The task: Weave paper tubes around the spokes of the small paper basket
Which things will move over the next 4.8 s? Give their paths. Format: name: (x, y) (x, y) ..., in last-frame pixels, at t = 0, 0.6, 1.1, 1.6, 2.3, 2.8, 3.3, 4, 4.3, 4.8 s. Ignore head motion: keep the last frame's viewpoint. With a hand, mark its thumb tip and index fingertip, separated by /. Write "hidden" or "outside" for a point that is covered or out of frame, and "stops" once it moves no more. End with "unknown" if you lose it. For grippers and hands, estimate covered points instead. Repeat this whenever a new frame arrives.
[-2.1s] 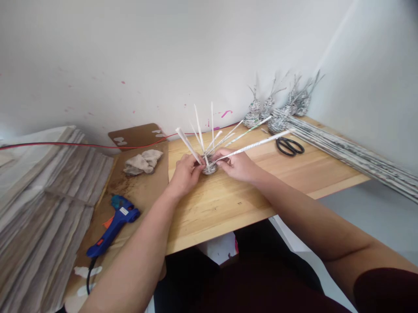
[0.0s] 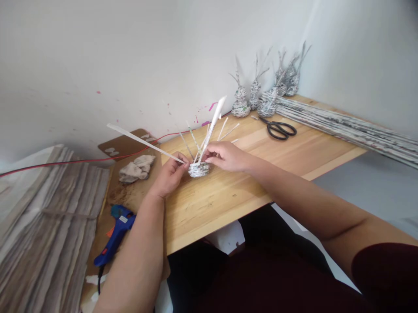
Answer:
left hand: (190, 164)/(187, 166) (193, 164)/(190, 166) (200, 169)/(200, 169) (200, 170)/(202, 170) (203, 168)/(202, 170) (197, 165)/(197, 165) (199, 167)/(202, 165) (198, 162)/(198, 166) (198, 164)/(199, 167) (202, 170)/(200, 171)
right hand: (208, 160)/(203, 162) (204, 163)/(200, 162) (202, 161)/(206, 165) (200, 162)/(199, 159) (198, 159)/(200, 156) (201, 160)/(204, 161) (201, 160)/(211, 168) (199, 167)/(211, 171) (199, 172)/(212, 172) (201, 175)/(210, 173)

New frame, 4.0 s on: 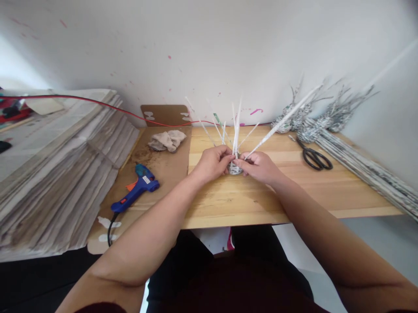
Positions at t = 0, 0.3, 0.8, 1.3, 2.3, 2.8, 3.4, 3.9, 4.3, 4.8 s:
small woven paper basket with spokes: (235, 167) (233, 168) (234, 170) (234, 168) (235, 167) (237, 170) (234, 171) (234, 170) (225, 163) (225, 162)
left hand: (235, 156)/(232, 160) (233, 159)/(232, 162) (234, 165)/(232, 165) (233, 162)/(231, 164) (235, 161)/(229, 161) (237, 166)/(233, 164) (235, 164)/(233, 166) (233, 162)/(232, 164) (224, 154)/(223, 157) (226, 147)/(223, 154)
right hand: (233, 162)/(241, 170) (232, 166)/(242, 172) (232, 170)/(239, 172) (235, 163)/(240, 170) (240, 162)/(238, 165) (236, 167)/(238, 171) (235, 171)/(242, 173) (234, 169)/(241, 172) (222, 162)/(229, 164) (226, 163)/(231, 166)

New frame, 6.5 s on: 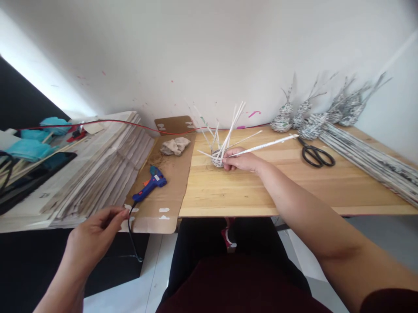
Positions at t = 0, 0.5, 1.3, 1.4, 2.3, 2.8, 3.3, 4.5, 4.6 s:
blue hot glue gun: (152, 183) (153, 181) (142, 172) (149, 169) (188, 166) (191, 168) (186, 167) (199, 178) (199, 178)
left hand: (129, 214)/(126, 213) (143, 195)/(138, 196) (145, 187)/(142, 179) (148, 183)/(146, 176) (189, 169)/(189, 179) (190, 170)/(190, 179) (185, 170)/(186, 180) (199, 188)/(196, 198) (198, 188)/(196, 197)

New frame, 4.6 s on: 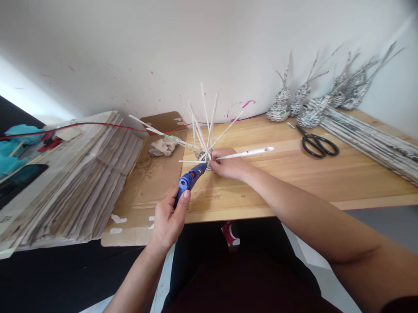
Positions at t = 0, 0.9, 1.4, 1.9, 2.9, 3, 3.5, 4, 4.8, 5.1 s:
blue hot glue gun: (189, 181) (189, 180) (189, 180) (190, 182) (192, 181) (192, 181) (191, 181) (189, 180) (145, 185) (128, 187)
left hand: (188, 193)/(187, 203) (189, 190)/(188, 198) (190, 190)/(188, 196) (192, 190)/(189, 188) (191, 192)/(188, 196) stops

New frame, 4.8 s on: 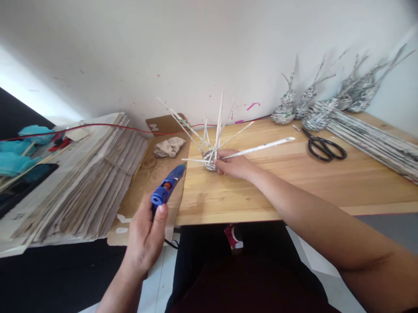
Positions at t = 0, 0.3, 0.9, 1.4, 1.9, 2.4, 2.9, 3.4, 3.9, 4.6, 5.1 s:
blue hot glue gun: (150, 186) (133, 187) (146, 192) stops

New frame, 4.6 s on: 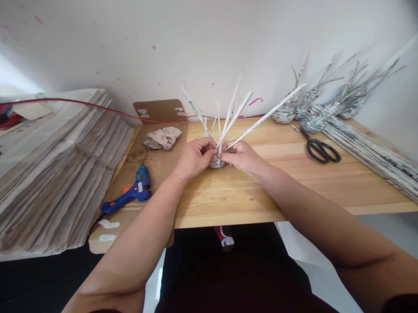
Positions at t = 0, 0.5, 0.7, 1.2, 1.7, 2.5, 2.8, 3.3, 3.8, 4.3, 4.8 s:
small woven paper basket with spokes: (217, 160) (213, 159) (212, 160) (213, 159) (215, 162) (215, 160) (217, 158) (221, 154) (221, 154) (226, 155) (225, 154)
left hand: (215, 151)/(215, 151) (214, 151)/(211, 151) (214, 151)/(211, 152) (216, 148)/(210, 158) (216, 162)/(216, 159) (219, 169)/(217, 162) (220, 170)/(220, 156) (221, 162)/(216, 156) (223, 162)/(218, 156) (190, 130)/(195, 130) (193, 135)/(196, 131)
right hand: (217, 157)/(222, 157) (218, 159)/(217, 158) (218, 160)/(216, 158) (224, 149)/(222, 151) (222, 157)/(216, 151) (214, 162)/(218, 164) (217, 152)/(224, 158) (224, 143)/(233, 141) (224, 156)/(219, 146) (226, 150)/(230, 151) (234, 149)/(232, 145)

